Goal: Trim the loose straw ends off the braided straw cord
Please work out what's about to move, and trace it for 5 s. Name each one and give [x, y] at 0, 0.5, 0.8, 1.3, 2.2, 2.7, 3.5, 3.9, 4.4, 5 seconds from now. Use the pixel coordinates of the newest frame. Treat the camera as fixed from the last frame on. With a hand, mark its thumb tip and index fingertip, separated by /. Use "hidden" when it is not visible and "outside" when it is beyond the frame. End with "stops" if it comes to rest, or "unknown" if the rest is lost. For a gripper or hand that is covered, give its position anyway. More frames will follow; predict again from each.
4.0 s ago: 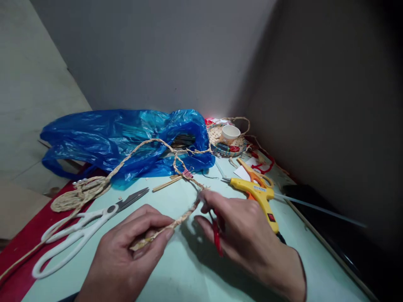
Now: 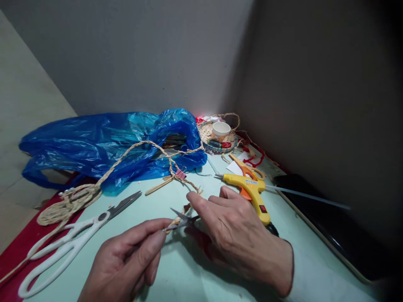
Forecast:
small red-handled scissors: [194, 223] [188, 226] [189, 227] [199, 221] [206, 229] [204, 232] [185, 225] [184, 225] [183, 225] [181, 229]
braided straw cord: [173, 224] [170, 226] [170, 228] [173, 226] [181, 224] [176, 224] [167, 220] [171, 219] [172, 218] [174, 223]
left hand: [170, 230]/[170, 223] [176, 236]/[170, 223] [175, 238]/[170, 226] [172, 233]/[172, 228] [181, 242]/[186, 253] [178, 236]/[172, 242] [170, 232]/[165, 229] [176, 234]/[171, 229] [175, 237]/[171, 230] [178, 243]/[172, 233]
right hand: [194, 225]/[186, 202] [198, 219]/[185, 204] [198, 218]/[185, 202] [192, 219]/[186, 191] [193, 228]/[187, 228] [188, 234]/[181, 228] [196, 221]/[195, 223] [195, 225]/[193, 223] [194, 224]/[190, 219] [191, 227]/[191, 227]

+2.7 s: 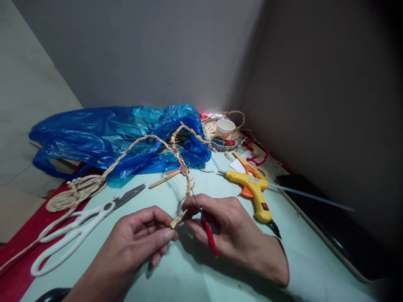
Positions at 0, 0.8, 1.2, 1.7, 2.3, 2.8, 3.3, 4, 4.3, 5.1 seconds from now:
small red-handled scissors: [207, 225] [188, 217] [187, 218] [186, 217] [184, 221] [186, 223] [225, 179] [223, 153] [225, 154] [237, 164]
braided straw cord: [180, 216] [172, 212] [175, 211] [176, 210] [178, 215] [179, 210] [183, 202] [183, 172] [186, 172] [209, 180]
left hand: [182, 227]/[175, 233] [174, 222]/[170, 219] [180, 224]/[175, 220] [179, 227]/[175, 221] [181, 233]/[175, 224] [182, 229]/[177, 221] [162, 220]/[166, 212] [207, 279]/[214, 242] unknown
right hand: [191, 225]/[185, 220] [199, 214]/[198, 216] [198, 218]/[196, 216] [197, 217]/[193, 212] [194, 220]/[194, 219] [196, 220]/[203, 228] [204, 175]/[214, 167] [215, 139]/[210, 135] [218, 137]/[212, 133] [209, 160]/[218, 145]

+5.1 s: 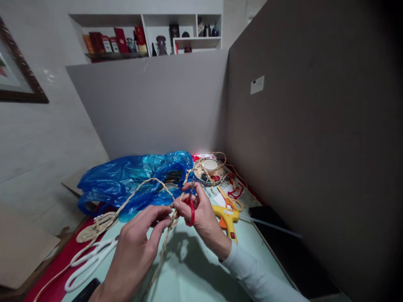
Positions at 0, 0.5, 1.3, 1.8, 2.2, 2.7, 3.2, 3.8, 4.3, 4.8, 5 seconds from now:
small red-handled scissors: [191, 204] [189, 204] [174, 219] [175, 222] [172, 219] [174, 224] [174, 221] [172, 221] [173, 240] [175, 237] [176, 237]
braided straw cord: [175, 214] [166, 211] [160, 208] [163, 215] [163, 216] [162, 217] [162, 216] [162, 215] [159, 205] [162, 211] [162, 212]
left hand: [169, 216]/[172, 212] [160, 224]/[163, 214] [160, 213]/[159, 211] [163, 223]/[160, 222] [163, 223]/[160, 221] [163, 221]/[161, 219] [161, 222]/[160, 220] [161, 222]/[161, 220] [158, 208]/[156, 204] [159, 216]/[157, 210] [161, 216]/[160, 210]
right hand: [173, 203]/[185, 191] [170, 206]/[181, 192] [178, 217]/[169, 201] [179, 218]/[176, 210] [181, 217]/[176, 209] [170, 223]/[177, 227] [179, 224]/[179, 231] [167, 224]/[178, 228] [147, 257]/[162, 256] [159, 250]/[158, 260] [158, 251]/[158, 259]

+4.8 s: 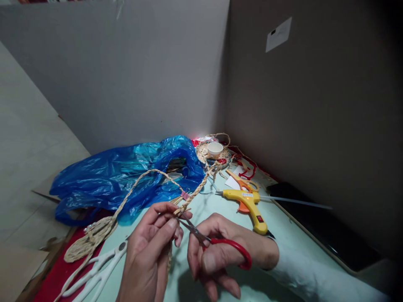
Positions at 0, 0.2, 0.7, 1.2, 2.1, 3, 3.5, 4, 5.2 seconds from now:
small red-handled scissors: [211, 242] [212, 242] [213, 237] [208, 243] [212, 245] [236, 233] [224, 196] [227, 200] [221, 226]
braided straw cord: [181, 210] [182, 210] [184, 210] [185, 210] [190, 215] [185, 210] [186, 210] [197, 214] [189, 212]
left hand: [179, 216]/[174, 209] [181, 215]/[178, 208] [180, 216]/[179, 208] [180, 213]/[176, 212] [188, 215]/[181, 211] [183, 215]/[179, 205] [174, 220]/[176, 219] [192, 237]/[201, 218] [193, 220]/[188, 222]
right hand: [198, 269]/[194, 279] [197, 271]/[193, 277] [195, 262]/[193, 265] [190, 273]/[190, 270] [195, 283]/[200, 278] [207, 260]/[203, 235] [207, 196]/[209, 198] [209, 200]/[212, 208] [209, 220]/[217, 219]

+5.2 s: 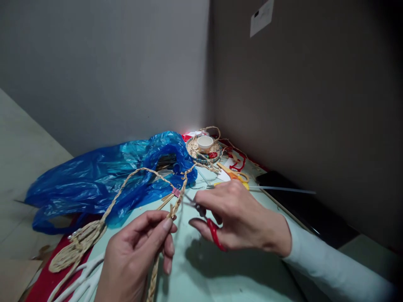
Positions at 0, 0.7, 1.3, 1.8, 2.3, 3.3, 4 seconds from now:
small red-handled scissors: [208, 221] [190, 220] [195, 212] [201, 215] [198, 215] [202, 214] [196, 212]
left hand: [178, 218]/[174, 220] [182, 222]/[179, 222] [178, 221]/[174, 218] [176, 215]/[172, 219] [176, 220]/[172, 212] stops
right hand: [196, 216]/[204, 214] [199, 215]/[204, 223] [190, 212]/[201, 216] stops

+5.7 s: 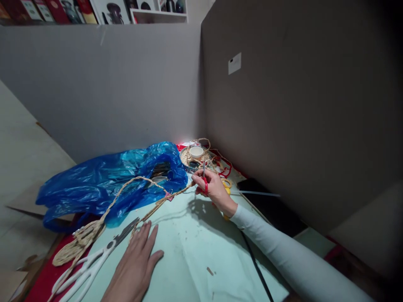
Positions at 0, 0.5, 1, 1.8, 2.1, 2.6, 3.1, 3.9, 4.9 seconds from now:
small red-handled scissors: [205, 180] [206, 179] [204, 182] [209, 177] [209, 180] [208, 178] [199, 192] [197, 207] [198, 205]
braided straw cord: [165, 200] [171, 206] [181, 201] [185, 192] [186, 192] [188, 192] [179, 190] [173, 188] [176, 187]
right hand: [192, 175]/[195, 179] [193, 173]/[194, 177] [188, 183]/[189, 177] [193, 176]/[199, 169] [192, 179]/[199, 172] [193, 178]/[201, 175] [185, 192]/[190, 189] [183, 221]/[188, 220] [187, 220]/[188, 220]

